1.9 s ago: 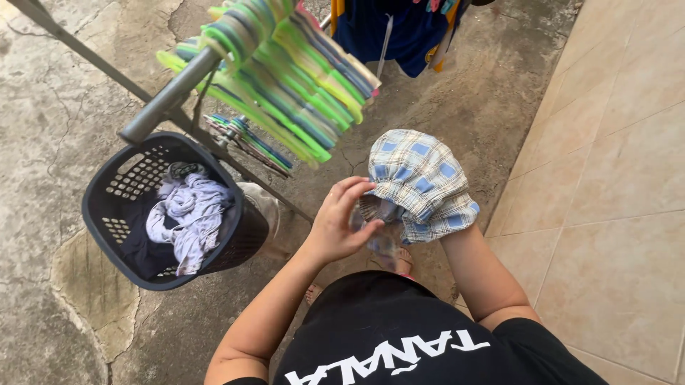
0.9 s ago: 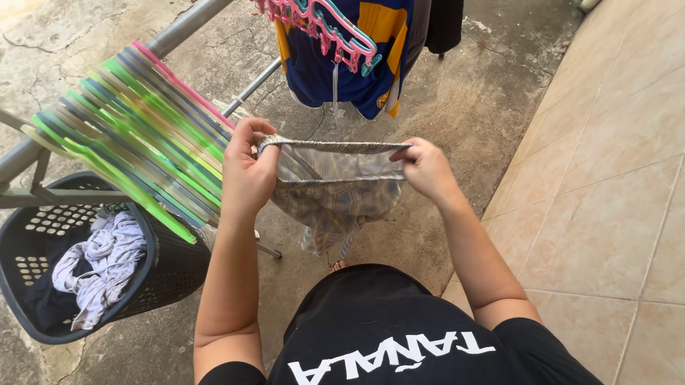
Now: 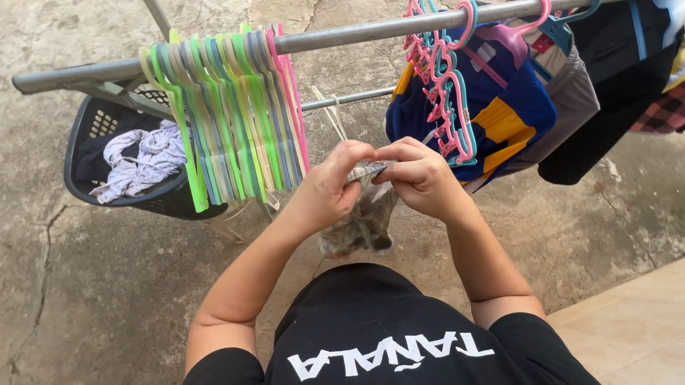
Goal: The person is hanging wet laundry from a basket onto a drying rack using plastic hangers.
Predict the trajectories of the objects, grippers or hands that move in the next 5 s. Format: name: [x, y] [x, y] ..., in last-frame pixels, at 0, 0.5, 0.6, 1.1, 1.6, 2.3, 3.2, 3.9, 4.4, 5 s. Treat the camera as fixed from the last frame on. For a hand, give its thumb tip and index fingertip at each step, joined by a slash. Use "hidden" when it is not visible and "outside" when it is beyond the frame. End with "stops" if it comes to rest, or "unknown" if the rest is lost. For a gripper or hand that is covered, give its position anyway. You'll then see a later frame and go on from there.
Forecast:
blue and beige plaid shorts: [361, 209] [319, 203] [311, 204] [310, 212] [321, 244] [314, 257] [278, 242] [314, 225] [306, 229] [395, 252]
pink plastic hanger: [292, 102] [292, 102] [292, 102] [292, 102] [292, 102] [318, 90] [279, 199] [301, 192] [299, 183] [415, 240]
left hand: [357, 182]/[372, 147] [252, 220]/[264, 218] [236, 221]/[245, 217] [232, 224]/[235, 212] [302, 224]/[306, 212] [299, 236]/[308, 231] [205, 245]/[208, 224] [250, 234]/[227, 202] [239, 220]/[232, 212] [342, 267]/[341, 224]
right hand: [392, 179]/[375, 178] [381, 146]/[375, 139] [389, 147]/[368, 140] [397, 158]/[395, 164] [322, 150]/[317, 141] [323, 100]/[319, 92] [340, 173]/[333, 174] [346, 168]/[341, 162] [345, 165]/[331, 135] [430, 229]/[425, 219]

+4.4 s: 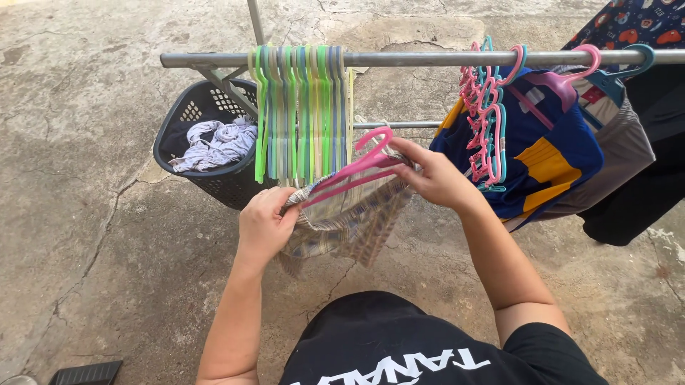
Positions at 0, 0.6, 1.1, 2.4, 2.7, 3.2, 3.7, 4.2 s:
blue and beige plaid shorts: [351, 219] [420, 253] [571, 303] outside outside outside outside outside
pink plastic hanger: [359, 169] [475, 224] outside outside outside outside outside outside
left hand: [297, 200]/[293, 192] [379, 255]/[385, 216] [594, 252]/[613, 237] outside outside outside outside outside
right hand: [396, 169]/[389, 142] [467, 239]/[463, 228] outside outside outside outside outside outside

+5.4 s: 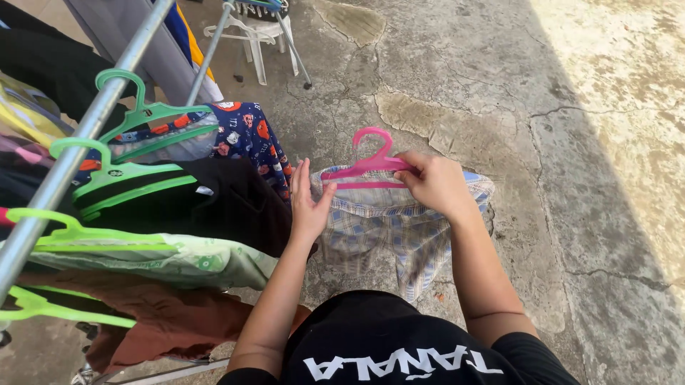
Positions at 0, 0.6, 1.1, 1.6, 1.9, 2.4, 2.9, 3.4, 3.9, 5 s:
blue and beige plaid shorts: [396, 225] [353, 167] [266, 180] [336, 148] stops
pink plastic hanger: [375, 166] [336, 102] [250, 137] [269, 124] hidden hidden hidden hidden hidden hidden
left hand: [332, 186]/[307, 162] [347, 189]/[329, 177] [330, 196]/[287, 183] [348, 316]/[308, 364] outside outside outside outside outside outside
right hand: [397, 175]/[399, 165] [360, 114]/[350, 98] [275, 145]/[255, 127] [352, 298]/[338, 284] outside outside outside outside outside outside

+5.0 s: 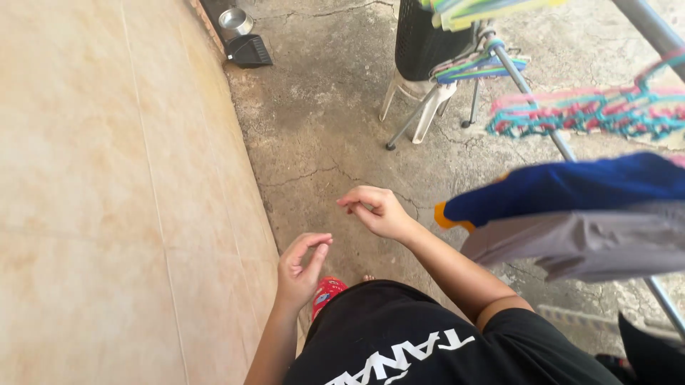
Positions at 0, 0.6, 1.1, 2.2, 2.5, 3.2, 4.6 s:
pale lilac patterned garment: [442, 14] [442, 14] [442, 14] [441, 11] [429, 19] outside outside
left hand: [328, 248]/[332, 239] [321, 60]/[327, 59] [374, 21]/[383, 16] [407, 13]/outside [414, 37]/[434, 17] outside outside
right hand: [354, 204]/[343, 203] [346, 58]/[338, 52] [385, 30]/[384, 25] [473, 10]/[466, 7] outside outside outside

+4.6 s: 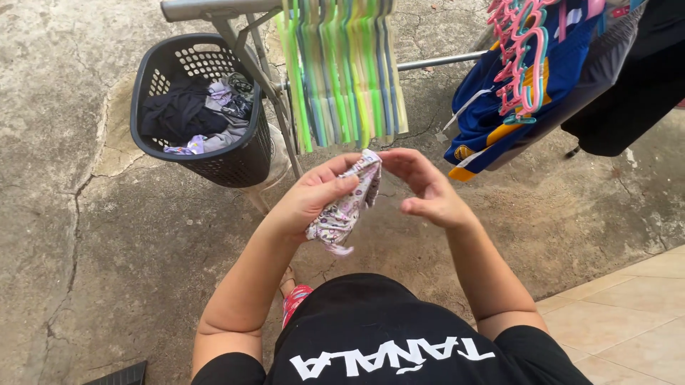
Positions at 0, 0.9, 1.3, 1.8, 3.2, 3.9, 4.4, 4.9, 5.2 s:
pale lilac patterned garment: [346, 203] [411, 192] [391, 194] [396, 186] [392, 186] [397, 181] [396, 186] [412, 197] [432, 185]
left hand: [348, 173]/[366, 157] [391, 198]/[393, 162] [373, 174]/[381, 168] [378, 171]/[387, 165] [374, 157]/[385, 158] [371, 190]/[393, 165] [366, 172]/[391, 176] [393, 184]/[403, 188] [368, 168]/[380, 162]
right hand: [381, 205]/[375, 166] [436, 178]/[424, 163] [417, 194]/[409, 189] [417, 196]/[417, 178] [415, 196]/[411, 182] [421, 185]/[414, 166] [408, 189]/[410, 161] [456, 172]/[426, 157] [494, 163]/[438, 138]

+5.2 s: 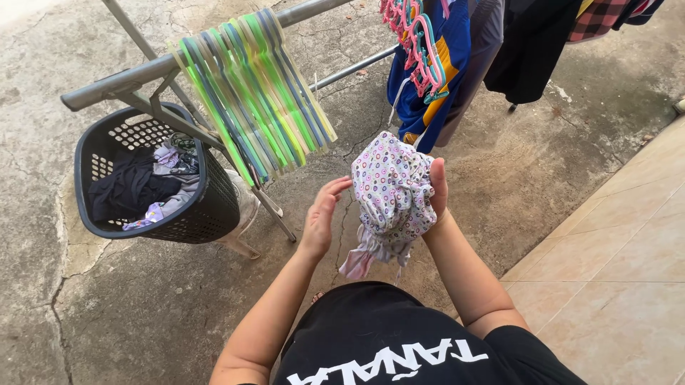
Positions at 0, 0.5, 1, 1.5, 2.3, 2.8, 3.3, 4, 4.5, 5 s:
pale lilac patterned garment: [392, 198] [305, 203] [370, 194] [364, 199] [362, 190] [354, 206] [353, 197] [347, 191] [355, 197] [347, 190]
left hand: [333, 194]/[343, 184] [48, 275]/[95, 209] [350, 205]/[349, 201] [316, 208]/[310, 208] [341, 210]/[343, 204] [343, 211]/[345, 205] [328, 196]/[329, 198] [322, 191]/[331, 185] [331, 196]/[332, 200] [331, 199]/[326, 187]
right hand: [442, 159]/[387, 149] [439, 159]/[423, 149] [379, 215]/[361, 176] [396, 153]/[379, 157] [390, 169]/[370, 150] [379, 182]/[364, 164] [379, 180]/[361, 164] [366, 197]/[362, 169] [384, 188]/[365, 166] [383, 186]/[361, 174]

